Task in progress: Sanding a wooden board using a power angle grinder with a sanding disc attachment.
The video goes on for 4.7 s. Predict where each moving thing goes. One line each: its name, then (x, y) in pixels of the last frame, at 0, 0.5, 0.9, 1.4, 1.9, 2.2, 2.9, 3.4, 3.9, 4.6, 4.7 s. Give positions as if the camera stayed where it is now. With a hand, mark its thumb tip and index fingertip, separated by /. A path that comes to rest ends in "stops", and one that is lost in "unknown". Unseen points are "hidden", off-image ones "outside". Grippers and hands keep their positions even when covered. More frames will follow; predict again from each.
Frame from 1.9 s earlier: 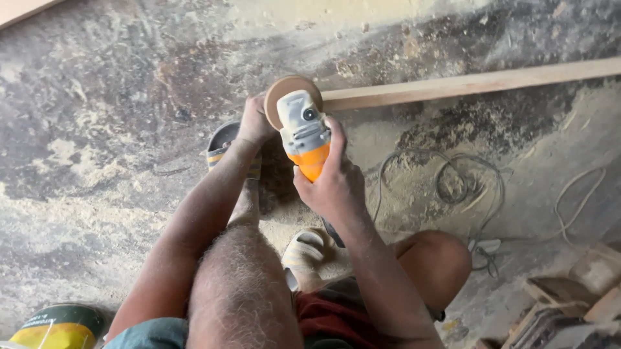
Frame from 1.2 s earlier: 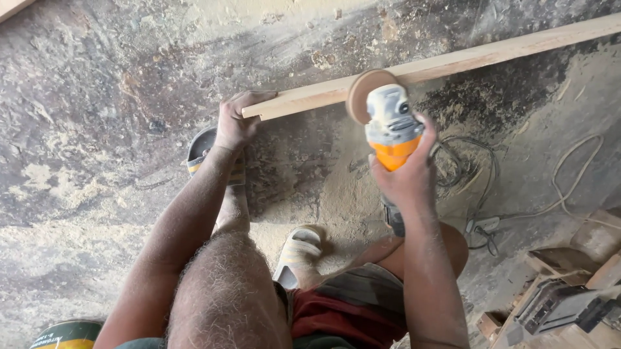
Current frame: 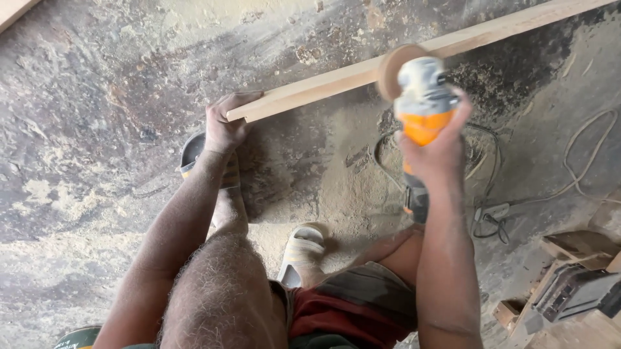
orange angle grinder with sanding disc: (425, 111) (288, 143) (358, 124) (411, 122) (243, 136) (315, 121) (248, 120) (362, 101) (479, 95) (201, 141) (232, 135)
long wooden board: (441, 47) (435, 51) (428, 48) (345, 67) (344, 54) (340, 55) (340, 55) (305, 72) (289, 84) (240, 86) (253, 84)
left hand: (264, 109)/(261, 95) (260, 113)/(260, 103) (244, 116)/(243, 105) (118, 138)/(104, 115) (159, 117)/(158, 104) (154, 118)/(157, 107) (155, 120)/(154, 104) (166, 100)/(151, 109) (94, 144)/(84, 134) (134, 119)/(109, 131) (132, 119)/(110, 131)
right hand: (405, 133)/(455, 89) (288, 163)/(310, 111) (346, 145)/(379, 95) (390, 143)/(434, 96) (261, 156)/(250, 103) (317, 138)/(328, 86) (263, 142)/(268, 83) (359, 128)/(382, 70) (461, 106)/(518, 63) (226, 157)/(202, 115) (253, 151)/(238, 109)

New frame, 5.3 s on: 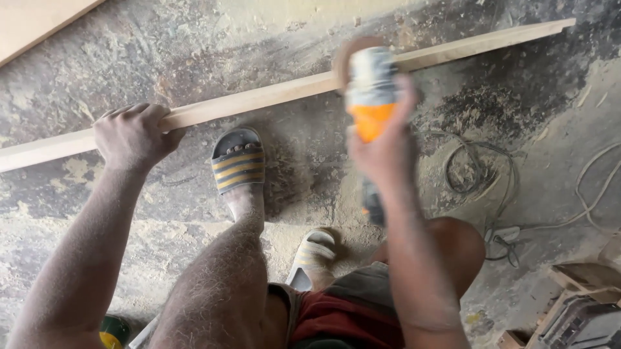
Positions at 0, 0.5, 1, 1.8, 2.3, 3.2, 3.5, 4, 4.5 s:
orange angle grinder with sanding disc: (372, 105) (332, 132) (546, 106) (386, 118) (592, 108) (572, 93) (592, 81) (369, 108) (321, 149)
long wooden board: (286, 92) (273, 98) (294, 95) (287, 92) (316, 88) (303, 96) (303, 95) (284, 93) (237, 106)
left hand: (174, 109)/(155, 120) (171, 106)/(160, 114) (184, 110)/(167, 113) (178, 111)/(160, 112) (176, 124)/(160, 116) (169, 132)/(157, 121) (182, 125)/(168, 123) (186, 125)/(174, 117) (85, 150)/(64, 138)
right hand: (360, 134)/(398, 78) (339, 153)/(352, 105) (524, 123)/(599, 74) (388, 141)/(417, 88) (573, 115)/(617, 98) (546, 121)/(618, 64) (573, 96)/outside (369, 133)/(391, 76) (310, 167)/(349, 105)

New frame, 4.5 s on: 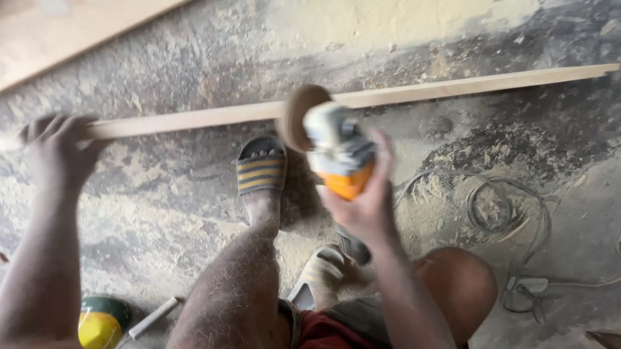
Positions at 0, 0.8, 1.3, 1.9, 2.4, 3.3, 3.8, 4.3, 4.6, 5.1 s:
orange angle grinder with sanding disc: (342, 170) (453, 198) (347, 156) (407, 139) (362, 146) (349, 100) (330, 101) (511, 83) (437, 100) (386, 123)
long wooden board: (267, 111) (463, 85) stops
left hand: (121, 132)/(105, 118) (308, 55)/(303, 29) (295, 118)/(290, 76) (277, 117)/(293, 77) (271, 112)/(291, 78) (299, 119)/(261, 70) (304, 117)/(250, 70) (306, 119)/(257, 72) stops
right hand: (327, 185)/(377, 132) (450, 204)/(448, 174) (340, 177)/(371, 138) (393, 159)/(435, 123) (358, 163)/(385, 124) (350, 125)/(375, 77) (339, 125)/(355, 77) (493, 112)/(554, 63) (427, 130)/(469, 80) (386, 147)/(413, 102)

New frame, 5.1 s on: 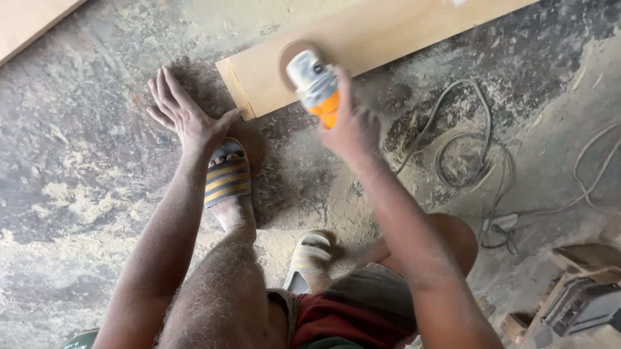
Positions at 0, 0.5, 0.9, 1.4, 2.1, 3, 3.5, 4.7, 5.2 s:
orange angle grinder with sanding disc: (318, 94) (436, 55) (307, 115) (364, 97) (303, 120) (303, 125) (473, 85) (305, 125) (388, 76)
long wooden board: (378, 34) (378, 34) (378, 34) (378, 34) (378, 34) (378, 34) (378, 55) (327, 48) (329, 47)
left hand: (241, 113)/(168, 73) (247, 112)/(175, 70) (246, 111)/(170, 70) (246, 113)/(175, 73) (243, 113)/(172, 74) (248, 112)/(171, 73) (264, 107)/(203, 61) (91, 104)/(37, 87) (91, 105)/(39, 86)
right hand: (326, 119)/(337, 66) (423, 86)/(466, 34) (324, 138)/(329, 89) (358, 123)/(391, 79) (313, 142)/(326, 96) (316, 145)/(326, 99) (459, 112)/(505, 69) (311, 143)/(330, 98) (376, 106)/(420, 56)

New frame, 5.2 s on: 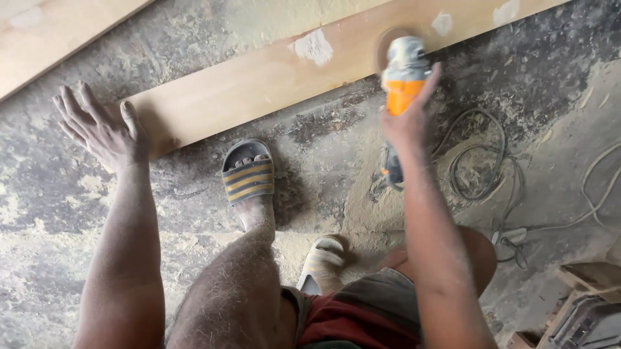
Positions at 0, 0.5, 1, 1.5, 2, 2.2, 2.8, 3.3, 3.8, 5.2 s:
orange angle grinder with sanding disc: (405, 82) (254, 116) (365, 66) (341, 73) (294, 76) (306, 68) (389, 35) (236, 89) (289, 67) (309, 118)
long wooden board: (349, 50) (341, 51) (317, 58) (303, 70) (332, 54) (343, 49) (324, 53) (317, 59) (343, 51) (331, 59)
left hand: (125, 101)/(81, 82) (120, 104)/(79, 86) (121, 105)/(81, 88) (121, 106)/(84, 90) (117, 104)/(81, 89) (115, 105)/(79, 90) (112, 106)/(75, 90) (113, 109)/(76, 93) (102, 106)/(73, 89) (104, 111)/(74, 94)
right hand: (391, 112)/(438, 64) (275, 140)/(269, 90) (363, 102)/(393, 43) (346, 106)/(369, 48) (312, 106)/(318, 47) (320, 99)/(328, 40) (386, 78)/(422, 8) (260, 118)/(259, 58) (309, 95)/(311, 34) (316, 141)/(333, 94)

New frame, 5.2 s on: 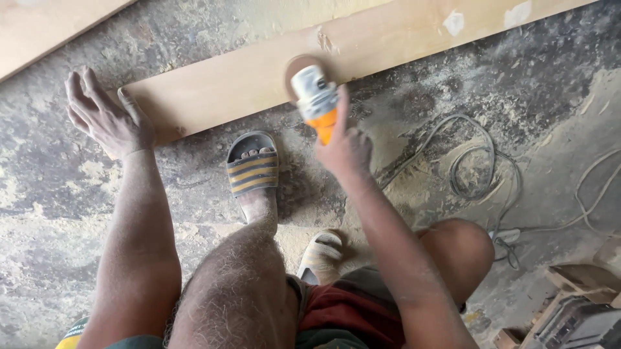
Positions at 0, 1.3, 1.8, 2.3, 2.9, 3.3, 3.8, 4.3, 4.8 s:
orange angle grinder with sanding disc: (319, 107) (313, 94) (346, 84) (324, 61) (473, 48) (450, 74) (289, 112) (393, 95) (365, 81)
long wooden board: (349, 47) (346, 47) (305, 60) (286, 67) (298, 57) (302, 57) (247, 78) (261, 70) (254, 74)
left hand: (116, 84)/(86, 65) (118, 82)/(88, 63) (117, 80)/(87, 62) (117, 86)/(85, 67) (123, 91)/(90, 71) (237, 117)/(212, 58) (131, 107)/(89, 77) (125, 88)/(82, 68) (121, 91)/(79, 72)
right hand: (323, 131)/(345, 84) (312, 122)/(340, 78) (348, 112)/(372, 59) (331, 97)/(359, 43) (452, 69)/(484, 46) (430, 87)/(482, 59) (296, 135)/(313, 94) (389, 121)/(423, 76) (364, 110)/(396, 58)

